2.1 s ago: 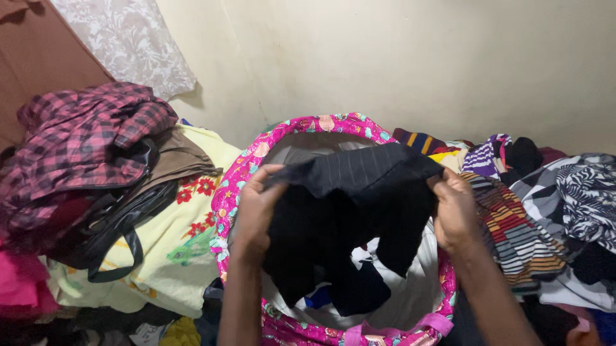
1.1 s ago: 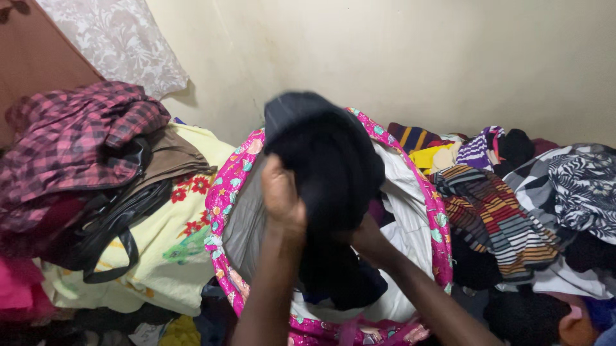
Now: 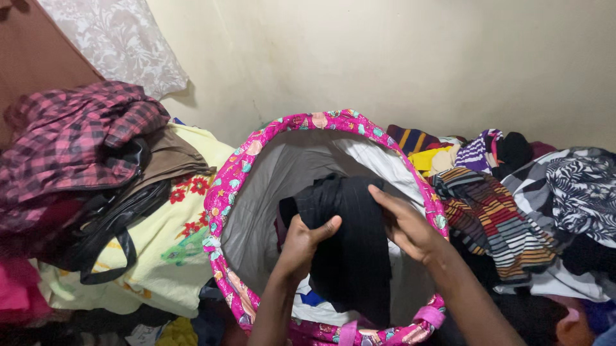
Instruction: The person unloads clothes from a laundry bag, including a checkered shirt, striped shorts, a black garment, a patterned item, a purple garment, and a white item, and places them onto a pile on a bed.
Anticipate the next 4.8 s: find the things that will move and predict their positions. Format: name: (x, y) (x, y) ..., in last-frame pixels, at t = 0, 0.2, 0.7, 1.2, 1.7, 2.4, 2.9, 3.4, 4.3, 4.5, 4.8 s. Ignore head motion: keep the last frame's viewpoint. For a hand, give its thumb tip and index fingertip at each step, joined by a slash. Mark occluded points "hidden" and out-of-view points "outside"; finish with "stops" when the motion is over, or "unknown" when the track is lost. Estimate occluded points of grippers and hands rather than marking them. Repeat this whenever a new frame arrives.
black pinstriped garment: (346, 235) (346, 236) (342, 200) (340, 244) (496, 212) outside outside outside outside outside outside
left hand: (338, 221)/(343, 213) (331, 212)/(335, 204) (311, 187)/(314, 168) (271, 256)/(282, 202) (338, 204)/(346, 174) outside outside (581, 279)/(600, 243) (544, 279)/(539, 263) (577, 297)/(572, 272) (560, 316)/(559, 295)
right hand: (376, 192)/(358, 195) (389, 208)/(377, 210) (373, 243)/(349, 234) (400, 199)/(378, 194) (479, 233)/(475, 216) outside outside outside outside (594, 281)/outside (528, 267)/(541, 246)

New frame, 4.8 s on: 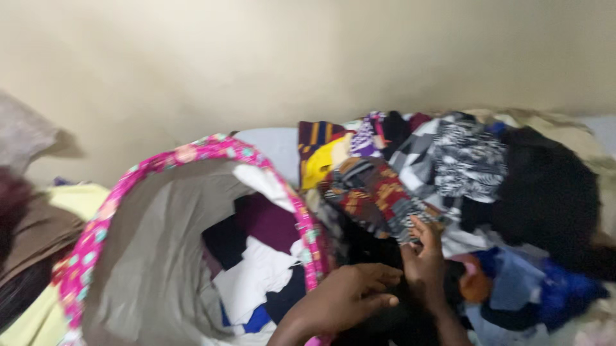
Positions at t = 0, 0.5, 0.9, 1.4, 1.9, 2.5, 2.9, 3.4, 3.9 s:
purple garment: (269, 221) (269, 221) (269, 221) (269, 221) (269, 221) (269, 221) (257, 229) (197, 237) (215, 280)
left hand: (395, 300)/(400, 277) (216, 299)/(219, 288) (204, 303)/(201, 288) (192, 262)/(189, 257) (231, 256)/(229, 256) (258, 277)/(258, 275) (255, 264)/(255, 263) (215, 259)/(210, 238) (232, 293)/(230, 278)
right hand: (406, 241)/(414, 218) (289, 238)/(281, 225) (239, 255)/(227, 238) (267, 227)/(263, 226) (286, 256)/(286, 253) (280, 240)/(276, 229) (263, 227)/(261, 228) (218, 207)/(214, 208) (234, 235)/(220, 217)

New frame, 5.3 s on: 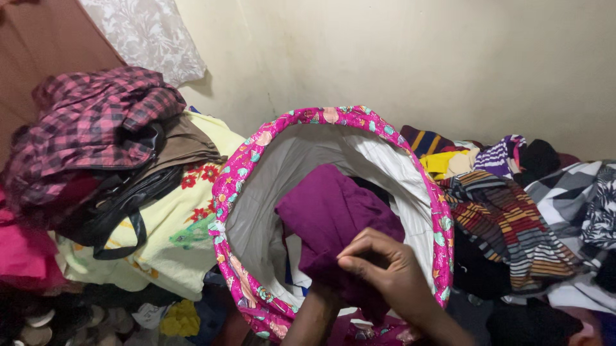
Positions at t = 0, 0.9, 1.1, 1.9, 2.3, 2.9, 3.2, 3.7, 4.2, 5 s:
purple garment: (339, 226) (345, 225) (355, 212) (373, 222) (377, 217) (356, 226) (350, 229) (372, 235) (362, 240) (365, 208)
left hand: (342, 245)/(360, 239) (316, 228)/(346, 208) (341, 228)/(336, 202) (303, 235)/(306, 207) (345, 229)/(350, 238) (302, 188)/(315, 182) (321, 180)/(329, 179) (345, 201)/(346, 198) (341, 198)/(355, 195) (324, 160)/(336, 158)
right hand: (344, 264)/(345, 263) (404, 262)/(404, 231) (354, 250)/(363, 215) (416, 203)/(413, 187) (418, 197)/(404, 186) (394, 207)/(383, 198) (371, 245)/(368, 197) (401, 210)/(379, 205) (387, 215)/(370, 208) (409, 206)/(404, 196)

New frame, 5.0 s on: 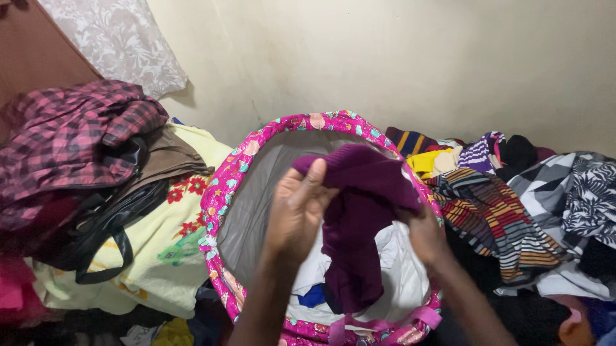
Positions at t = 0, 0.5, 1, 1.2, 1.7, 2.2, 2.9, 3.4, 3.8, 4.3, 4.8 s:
purple garment: (358, 210) (358, 212) (370, 230) (354, 241) (348, 218) (356, 244) (359, 227) (357, 233) (361, 225) (356, 212) (368, 209)
left hand: (316, 165)/(328, 162) (294, 178)/(294, 163) (378, 245)/(347, 178) (363, 219)/(343, 169) (338, 184)/(292, 152) (317, 219)/(324, 211) (276, 196)/(286, 190) (276, 196)/(287, 189) (281, 194)/(291, 187) (316, 189)/(318, 170) (383, 260)/(358, 215)
right hand: (400, 206)/(395, 196) (435, 169)/(425, 160) (399, 189)/(382, 188) (372, 222)/(365, 198) (345, 226)/(342, 213) (389, 203)/(371, 204) (456, 181)/(438, 176) (455, 182)/(437, 178) (455, 182)/(438, 177) (398, 201)/(394, 182) (370, 206)/(370, 184)

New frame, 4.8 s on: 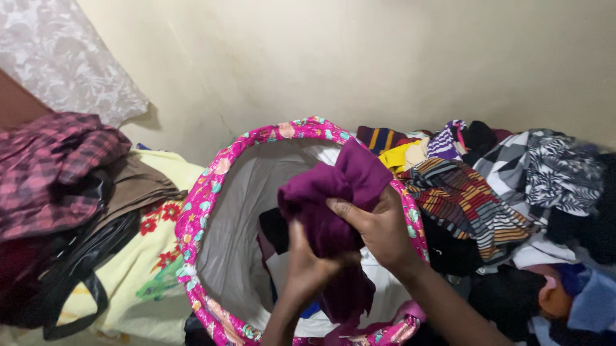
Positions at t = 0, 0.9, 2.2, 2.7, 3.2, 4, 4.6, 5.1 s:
purple garment: (332, 207) (318, 221) (559, 283) (518, 233) (501, 209) stops
left hand: (355, 254)/(326, 213) (274, 224)/(277, 198) (591, 275)/(554, 235) (472, 250)/(472, 240) (331, 239)/(332, 229) (249, 263)/(252, 252) (259, 253)/(264, 245) (271, 247)/(275, 242)
right hand: (332, 204)/(330, 182) (393, 253)/(403, 193) (588, 301)/outside (563, 210)/(598, 188) (502, 224)/(503, 204) (420, 209)/(413, 197) (335, 217)/(325, 206) (311, 208)/(311, 206)

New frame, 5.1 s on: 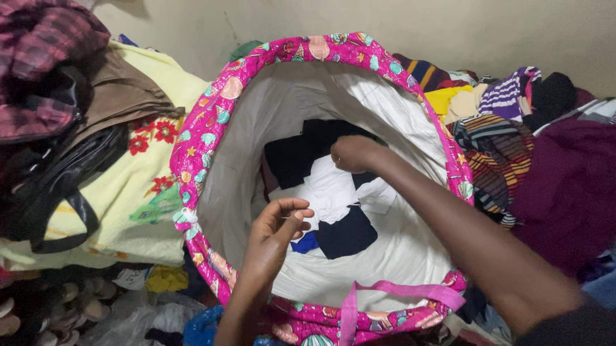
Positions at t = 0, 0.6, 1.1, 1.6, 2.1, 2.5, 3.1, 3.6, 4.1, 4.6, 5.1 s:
small white cloth: (335, 190) (335, 190) (333, 194) (332, 192) (380, 214) (370, 216) (379, 192) (379, 238) (385, 230) (388, 223) (388, 219)
left hand: (301, 213)/(306, 206) (304, 211)/(305, 196) (308, 213)/(312, 200) (307, 202)/(331, 195) (353, 215)/(373, 208) (353, 209)/(341, 190) (383, 229)/(377, 203) (348, 224)/(335, 192) (353, 228)/(357, 212) (386, 239)/(365, 203) (338, 215)/(352, 200)
right hand: (343, 164)/(341, 161) (369, 212)/(368, 210) (331, 173)/(337, 169) (354, 178)/(347, 168) (428, 226)/(408, 186) (430, 250)/(403, 207) (396, 225)/(384, 202) (437, 198)/(407, 194) (445, 201)/(409, 194) (445, 208)/(405, 201) (455, 200)/(418, 186)

